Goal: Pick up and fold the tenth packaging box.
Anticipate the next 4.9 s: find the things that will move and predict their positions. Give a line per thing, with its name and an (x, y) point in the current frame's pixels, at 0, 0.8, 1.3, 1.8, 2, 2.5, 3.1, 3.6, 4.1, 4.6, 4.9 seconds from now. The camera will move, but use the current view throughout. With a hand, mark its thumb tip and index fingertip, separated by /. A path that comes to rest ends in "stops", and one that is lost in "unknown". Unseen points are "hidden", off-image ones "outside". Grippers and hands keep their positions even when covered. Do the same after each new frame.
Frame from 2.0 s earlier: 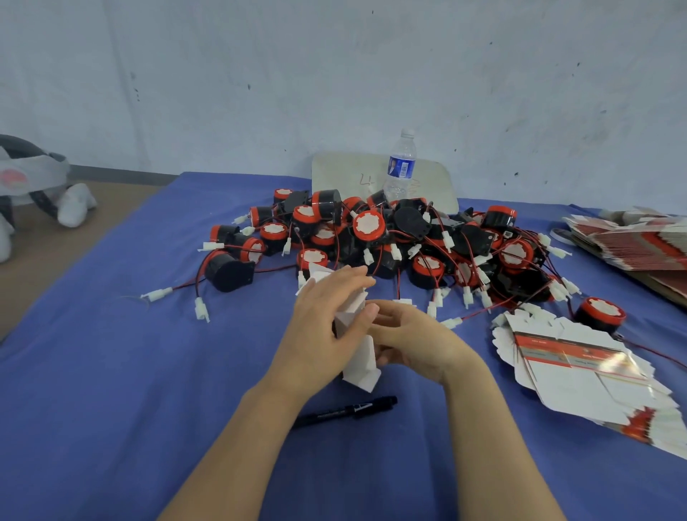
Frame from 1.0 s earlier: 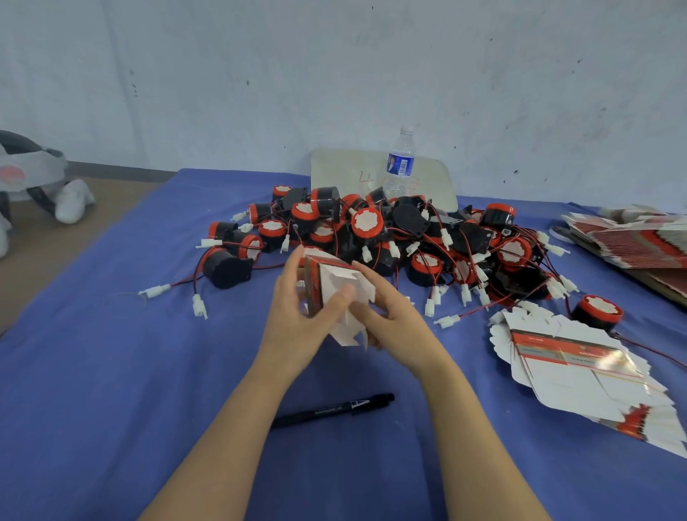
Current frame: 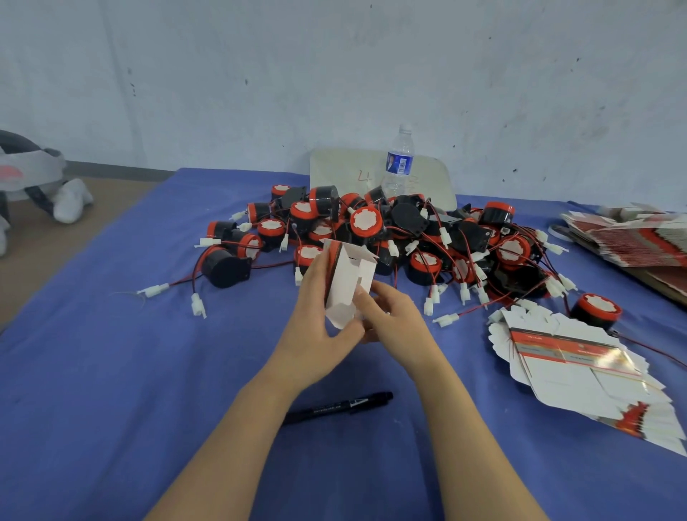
red and white packaging box: (348, 286) (367, 288) (333, 272) (335, 298) (341, 310) (353, 306) (340, 300) (338, 298) (364, 293) (340, 299) (347, 301)
left hand: (363, 312)/(332, 241) (372, 314)/(340, 265) (341, 286)/(315, 249) (345, 293)/(329, 254) (345, 296)/(343, 265) (340, 284)/(347, 274) (331, 268)/(333, 279) (334, 271)/(332, 278) (350, 279)/(357, 259) (318, 289)/(331, 271) (332, 288)/(339, 270)
right hand: (351, 284)/(342, 279) (367, 309)/(362, 308) (366, 268)/(381, 232) (361, 289)/(350, 257) (360, 298)/(345, 273) (367, 294)/(356, 278) (356, 296)/(344, 276) (340, 289)/(337, 277) (368, 277)/(360, 272) (349, 280)/(345, 272) (352, 288)/(351, 276)

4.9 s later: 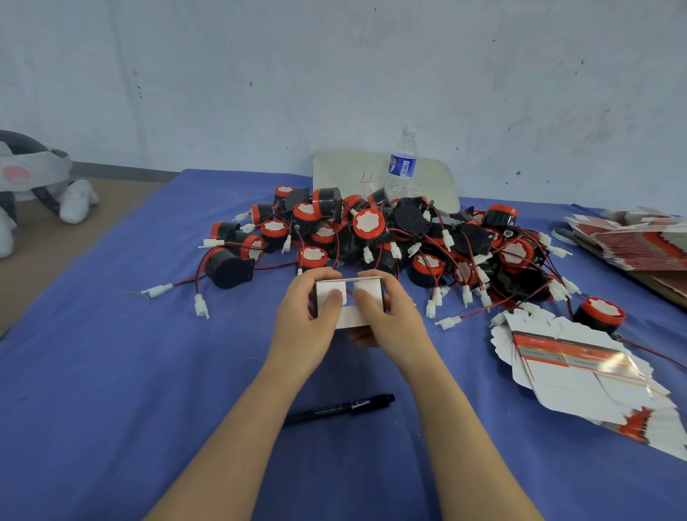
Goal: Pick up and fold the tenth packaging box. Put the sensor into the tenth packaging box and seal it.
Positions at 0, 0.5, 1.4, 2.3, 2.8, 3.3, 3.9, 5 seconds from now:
red and white packaging box: (349, 303) (345, 304) (348, 300) (342, 273) (348, 306) (342, 319) (338, 309) (323, 313)
left hand: (334, 289)/(342, 272) (326, 286)/(336, 270) (339, 293)/(337, 270) (312, 267)/(328, 273) (318, 286)/(330, 292) (291, 302)/(299, 293) (312, 306)/(307, 295) (286, 298)/(281, 285)
right hand: (355, 290)/(354, 278) (357, 276)/(346, 274) (351, 293)/(355, 269) (340, 289)/(358, 246) (376, 283)/(364, 310) (382, 303)/(382, 311) (332, 313)/(344, 355) (420, 277)/(410, 269)

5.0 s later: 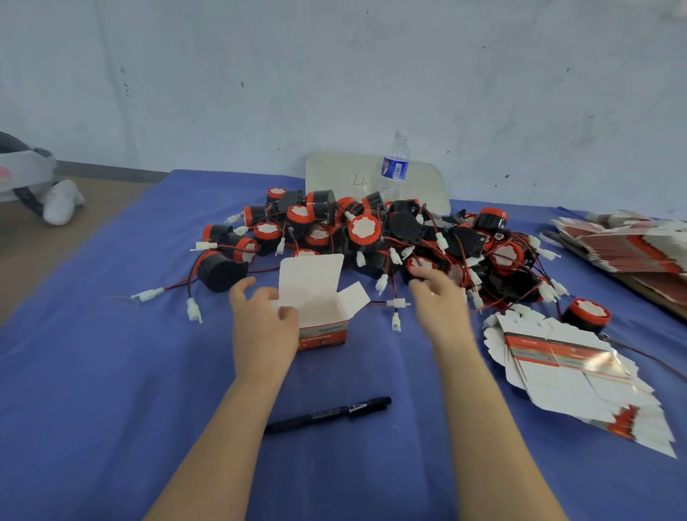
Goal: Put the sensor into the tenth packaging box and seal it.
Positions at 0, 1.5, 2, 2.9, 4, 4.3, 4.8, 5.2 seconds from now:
red and white packaging box: (318, 317) (322, 317) (321, 329) (337, 325) (336, 330) stops
red and black wired sensor: hidden (410, 253) (327, 295) (325, 319) (330, 323) stops
left hand: (281, 301)/(276, 288) (285, 303)/(283, 293) (283, 301)/(296, 291) (323, 310)/(309, 296) (327, 311)/(316, 298) stops
right hand: (414, 280)/(404, 272) (395, 247)/(420, 230) (302, 298)/(348, 248) (404, 271)/(400, 288) (357, 308)/(351, 295) (369, 318)/(368, 324) (371, 298)/(359, 292) (361, 323)/(363, 332)

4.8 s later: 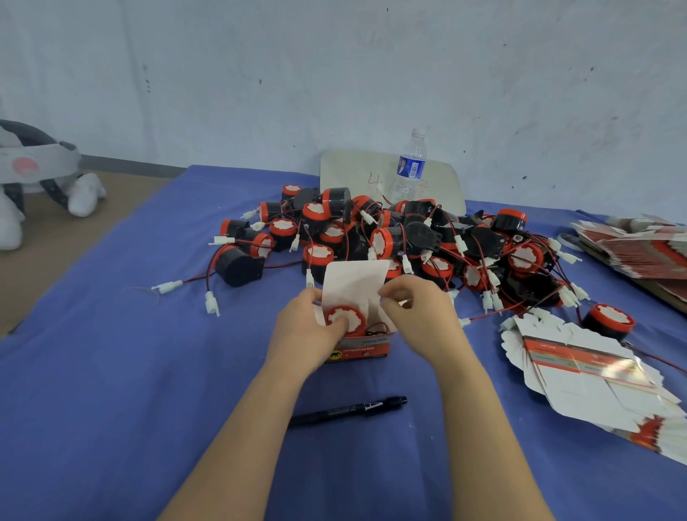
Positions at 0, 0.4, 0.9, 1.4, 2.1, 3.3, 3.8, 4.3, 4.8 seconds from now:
left hand: (346, 309)/(333, 294) (348, 309)/(334, 294) (345, 309)/(334, 295) (346, 309)/(335, 295) (351, 306)/(316, 260) (343, 306)/(344, 295) (363, 330)/(367, 303) (354, 321)/(367, 303) (362, 315)/(379, 307)
right hand: (388, 297)/(377, 291) (378, 322)/(379, 331) (361, 344)/(367, 347) (371, 306)/(354, 300) (382, 306)/(389, 283) (379, 308)/(373, 272) (370, 330)/(363, 295) (372, 322)/(363, 299) (377, 321)/(365, 301)

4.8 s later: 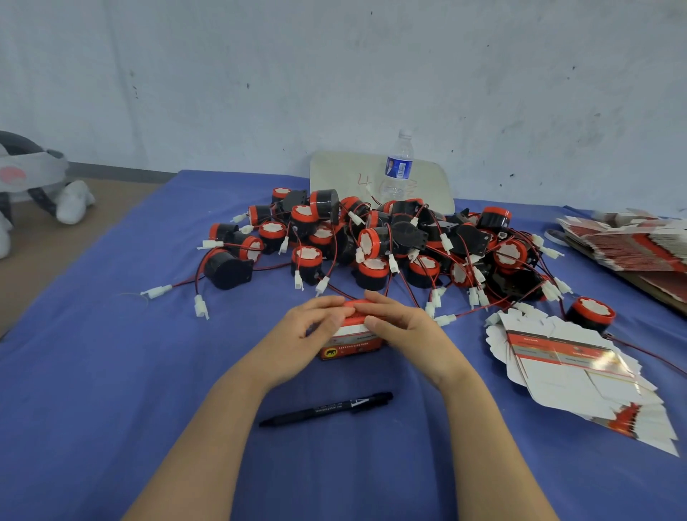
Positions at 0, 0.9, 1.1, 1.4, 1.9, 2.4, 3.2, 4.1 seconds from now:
red and white packaging box: (351, 333) (354, 330) (351, 331) (349, 331) (350, 329) (359, 326) (351, 316) hidden
left hand: (346, 313)/(363, 305) (337, 318)/(358, 300) (332, 328)/(353, 296) (339, 314)/(356, 302) (335, 315)/(352, 301) (343, 313)/(346, 290) (346, 307)/(328, 286) unknown
right hand: (363, 319)/(350, 300) (359, 319)/(354, 298) (360, 322)/(353, 301) (368, 325)/(353, 302) (368, 310)/(361, 295) (369, 318)/(358, 305) (372, 300)/(368, 284) unknown

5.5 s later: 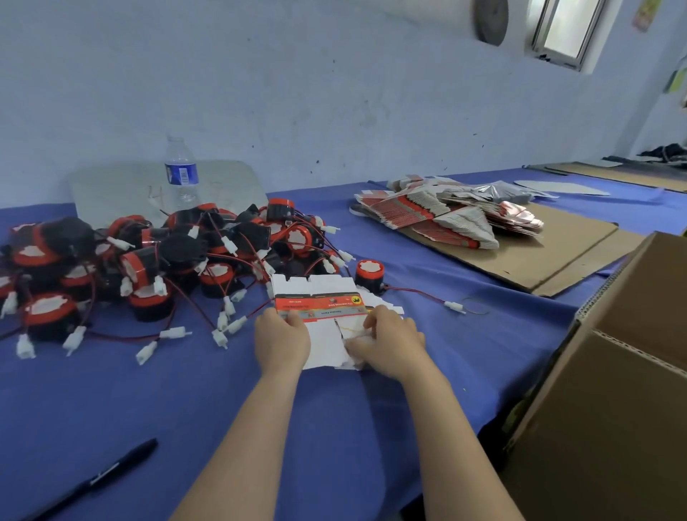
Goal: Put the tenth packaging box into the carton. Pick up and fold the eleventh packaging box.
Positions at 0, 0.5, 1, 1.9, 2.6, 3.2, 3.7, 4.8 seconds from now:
flat red and white box blanks: (319, 319) (318, 320) (319, 320) (300, 312) (305, 290) (345, 316) (309, 281) (340, 315)
stack of flat box blanks: (352, 328) (352, 328) (356, 330) (360, 338) (361, 329) (377, 334) (360, 330) (387, 341)
left hand: (286, 309)/(288, 321) (286, 313)/(287, 321) (287, 314)/(288, 322) (272, 313)/(276, 312) (286, 298)/(288, 298) (322, 299)/(314, 310) (290, 282)/(281, 285) (322, 294)/(310, 281)
right hand: (351, 336)/(365, 326) (357, 324)/(359, 315) (357, 340)/(358, 317) (336, 369)/(322, 364) (378, 353)/(383, 359) (378, 353)/(380, 359) (366, 353)/(379, 367) (380, 365)/(380, 360)

